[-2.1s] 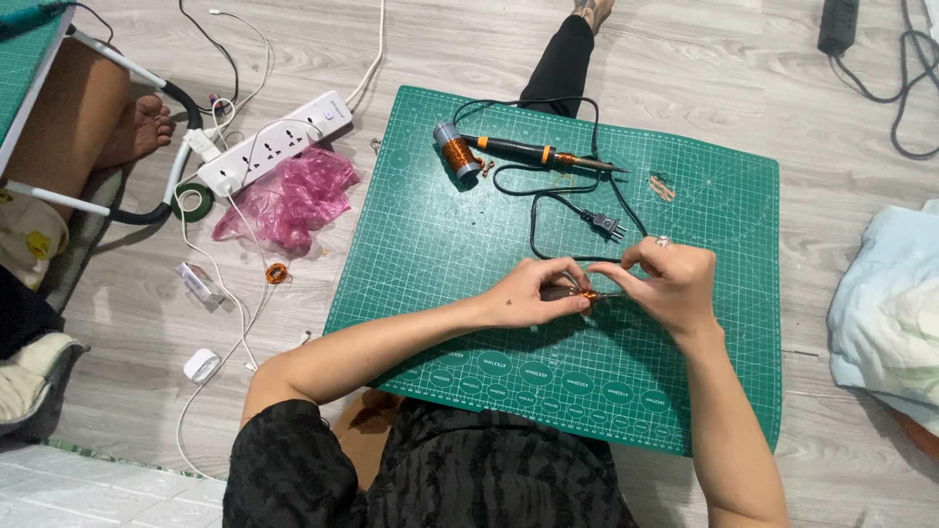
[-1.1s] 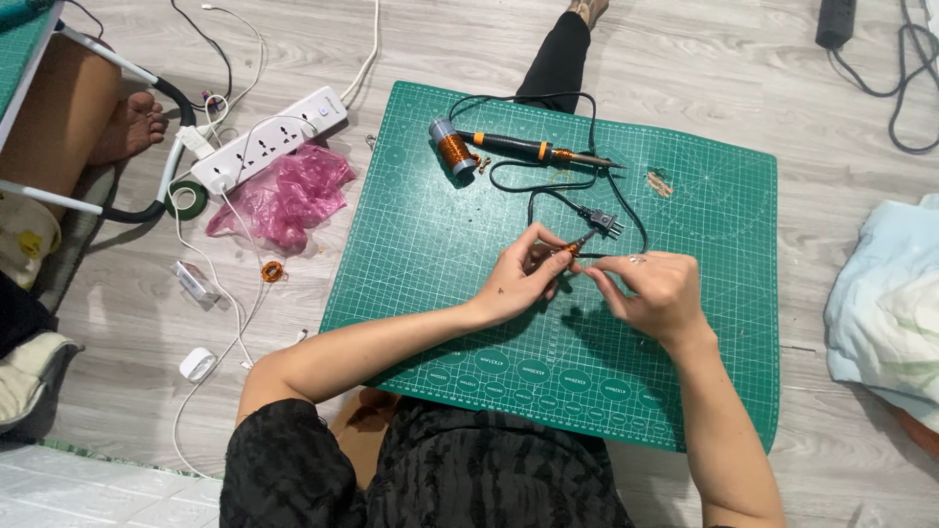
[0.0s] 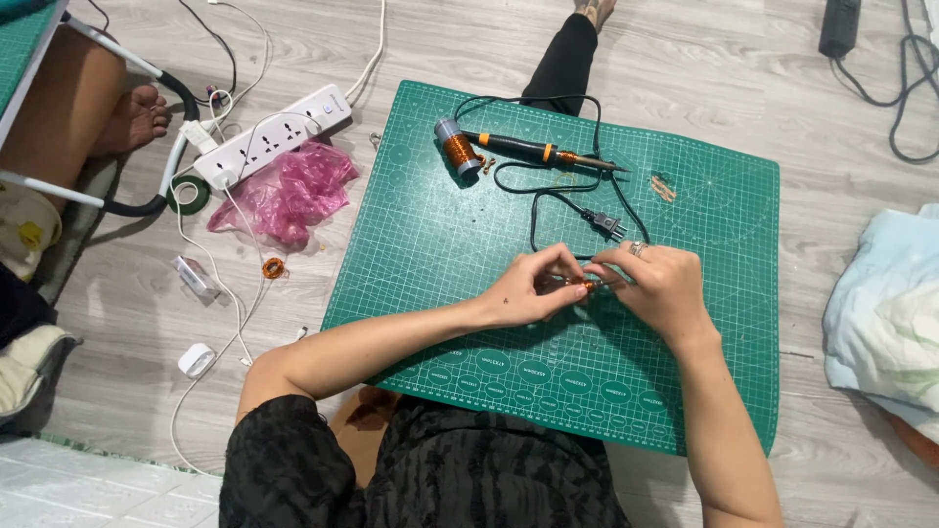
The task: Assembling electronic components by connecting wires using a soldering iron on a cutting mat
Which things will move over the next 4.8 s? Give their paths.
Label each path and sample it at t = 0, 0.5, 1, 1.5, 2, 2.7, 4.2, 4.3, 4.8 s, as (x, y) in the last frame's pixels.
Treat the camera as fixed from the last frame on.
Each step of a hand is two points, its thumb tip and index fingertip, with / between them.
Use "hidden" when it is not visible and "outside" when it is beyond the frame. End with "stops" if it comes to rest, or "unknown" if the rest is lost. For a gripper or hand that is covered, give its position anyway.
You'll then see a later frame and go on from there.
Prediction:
brown-handled tool wound with copper wire: (566, 286) (574, 302) (561, 259) (556, 255) (575, 295) (564, 268) (572, 302) (572, 302) (557, 256)
left hand: (586, 291)/(584, 279) (590, 318)/(592, 300) (568, 251)/(568, 247) (562, 248)/(558, 243) (587, 300)/(583, 285) (576, 266)/(574, 259) (590, 314)/(587, 289) (591, 311)/(585, 293) (560, 250)/(558, 251)
right hand: (593, 263)/(602, 264) (601, 268)/(630, 277) (596, 270)/(605, 274) (608, 261)/(594, 265) (596, 264)/(621, 270) (596, 275)/(603, 280) (586, 274)/(641, 286) (586, 271)/(638, 282) (598, 270)/(616, 276)

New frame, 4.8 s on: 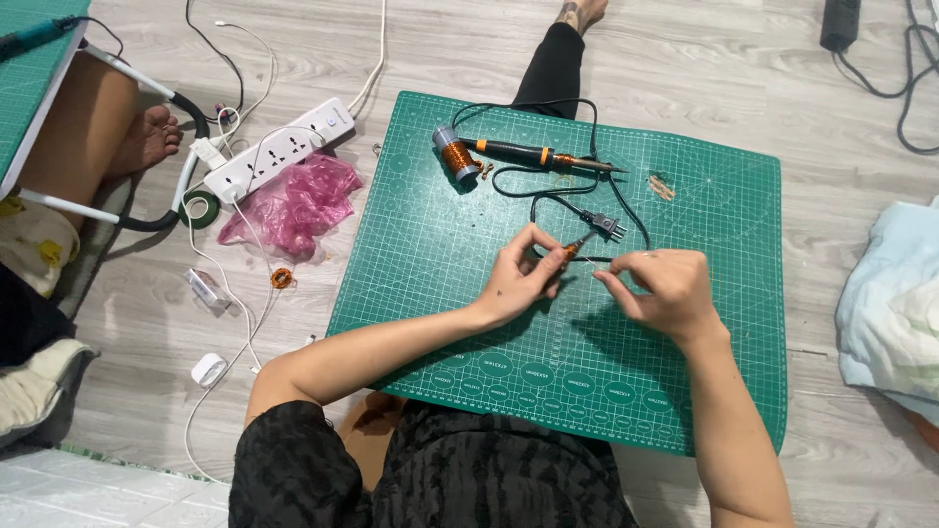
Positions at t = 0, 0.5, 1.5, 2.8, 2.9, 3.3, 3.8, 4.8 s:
brown-handled tool wound with copper wire: (556, 260) (562, 279) (557, 263) (571, 301) (571, 301) (569, 293) (557, 264) (568, 298)
left hand: (558, 253)/(557, 254) (571, 277)/(565, 272) (565, 256)/(565, 252) (588, 311)/(588, 281) (587, 314)/(589, 281) (587, 301)/(588, 286) (564, 261)/(569, 260) (584, 305)/(584, 259)
right hand: (596, 272)/(613, 277) (611, 260)/(606, 262) (600, 267)/(596, 273) (586, 283)/(640, 288) (588, 282)/(640, 285) (586, 277)/(629, 284) (580, 281)/(596, 287) (587, 267)/(623, 271)

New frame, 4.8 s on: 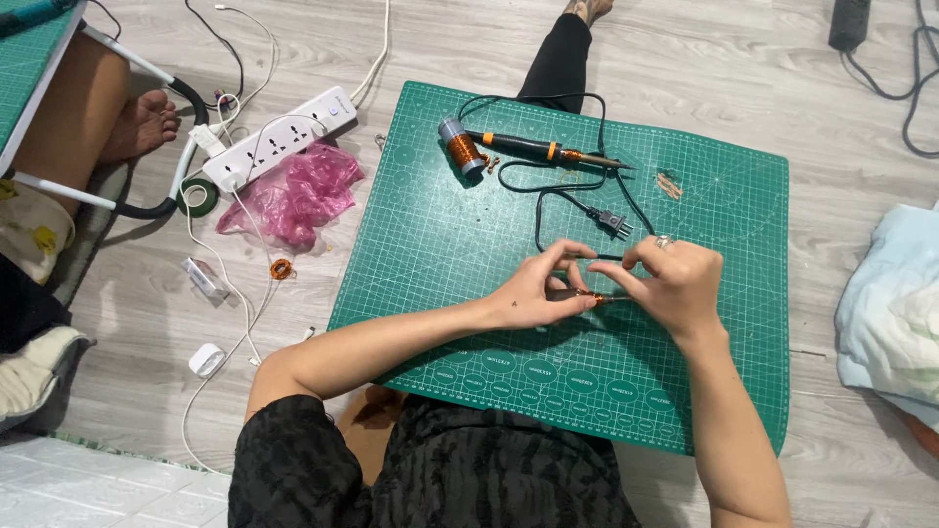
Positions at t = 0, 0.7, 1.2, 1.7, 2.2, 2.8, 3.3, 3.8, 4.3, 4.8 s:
brown-handled tool wound with copper wire: (575, 296) (569, 279) (560, 258) (564, 267) (574, 295) (577, 307) (572, 290) (557, 255) (574, 295) (576, 301)
left hand: (591, 303)/(592, 257) (587, 280)/(583, 272) (562, 242)/(560, 241) (566, 248)/(557, 236) (582, 288)/(583, 256) (595, 314)/(600, 286) (593, 293)/(588, 285) (560, 241)/(557, 236) (588, 289)/(587, 269) (592, 308)/(591, 293)
right hand: (595, 265)/(631, 270) (597, 257)/(620, 267) (605, 276)/(581, 271) (614, 281)/(588, 277) (612, 281)/(592, 281) (589, 275)/(623, 281) (599, 280)/(632, 284) (594, 288)/(582, 288) (603, 265)/(624, 269) (594, 273)/(618, 273)

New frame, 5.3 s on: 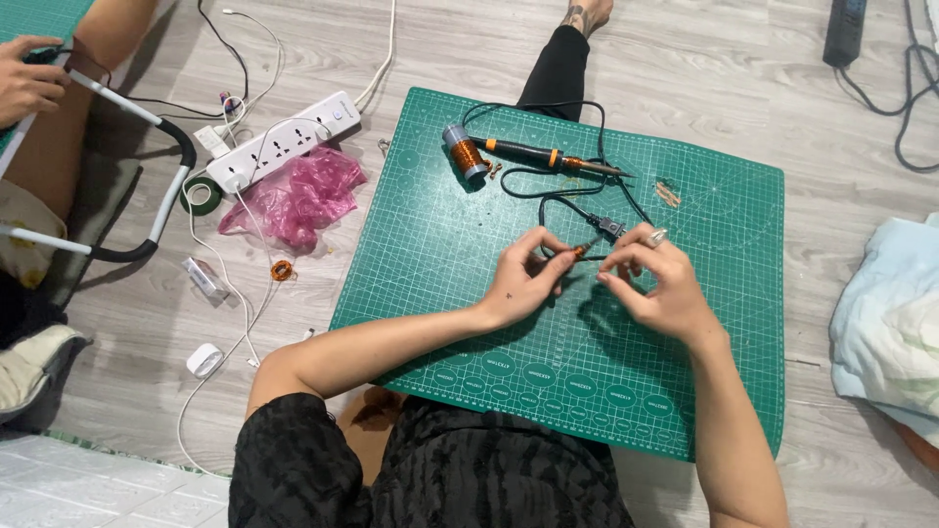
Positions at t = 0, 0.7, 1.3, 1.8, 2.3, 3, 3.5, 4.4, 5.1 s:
brown-handled tool wound with copper wire: (559, 263) (564, 277) (576, 304) (576, 308) (574, 304) (575, 307) (572, 300) (566, 273) (567, 275)
left hand: (567, 258)/(568, 256) (571, 269)/(574, 261) (586, 311)/(590, 278) (594, 321)/(595, 297) (592, 315)/(597, 305) (591, 317)/(592, 304) (581, 304)/(584, 276) (579, 284)/(578, 271) (586, 292)/(584, 273)
right hand: (599, 274)/(605, 272) (597, 273)/(588, 264) (595, 270)/(598, 284) (591, 283)/(593, 292) (594, 293)/(595, 300) (596, 301)/(597, 300) (595, 284)/(598, 281) (597, 266)/(597, 260) (595, 267)/(603, 269)

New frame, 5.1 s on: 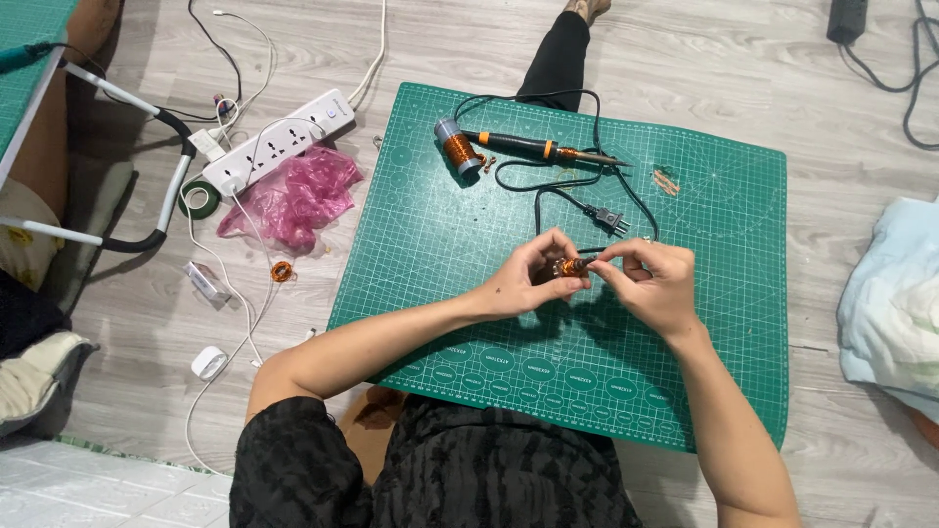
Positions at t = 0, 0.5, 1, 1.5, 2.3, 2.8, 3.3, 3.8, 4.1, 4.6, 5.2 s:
brown-handled tool wound with copper wire: (562, 268) (566, 260) (562, 261) (564, 261) (554, 262) (543, 260) (537, 255) (533, 251) stops
left hand: (582, 285)/(580, 266) (577, 258)/(589, 248) (576, 263)/(582, 261) (574, 253)/(589, 264) (571, 242)/(585, 261) (549, 225)/(573, 240) (540, 216)/(560, 234) (533, 209)/(555, 226) (531, 209)/(552, 224) stops
right hand: (591, 259)/(600, 261) (590, 258)/(589, 242) (579, 267)/(570, 242) (586, 263)/(581, 244) (580, 261)/(577, 253) (585, 255)/(582, 256) (597, 250)/(592, 260) (553, 303)/(557, 291) (558, 318)/(548, 307) (626, 233)/(637, 203) (545, 291)/(548, 281)

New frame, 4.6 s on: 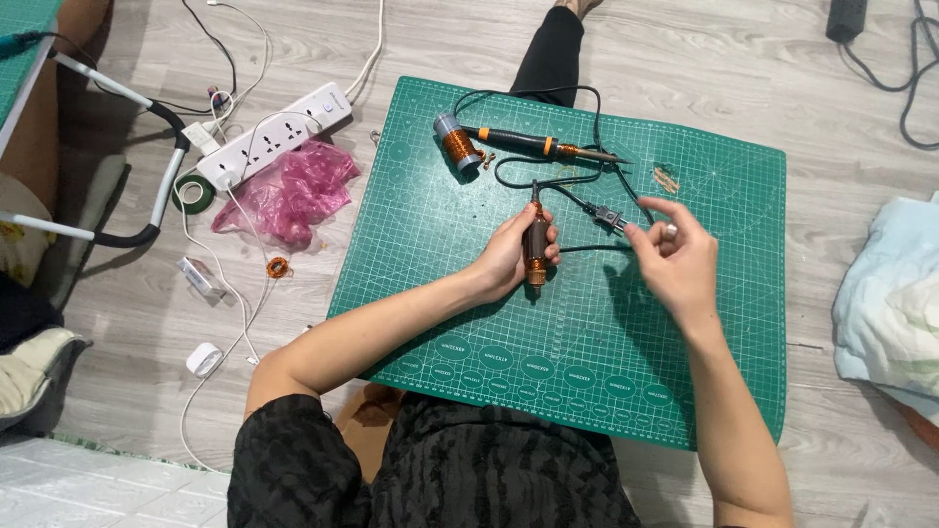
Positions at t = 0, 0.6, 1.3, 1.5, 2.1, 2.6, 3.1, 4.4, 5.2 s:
right hand: (627, 230)/(639, 200) (546, 288)/(550, 278) (557, 280)/(554, 281) (550, 296)/(547, 294) (615, 264)/(610, 261) (655, 219)/(693, 262) (550, 282)/(556, 261) (614, 234)/(610, 234) (567, 276)/(562, 280)

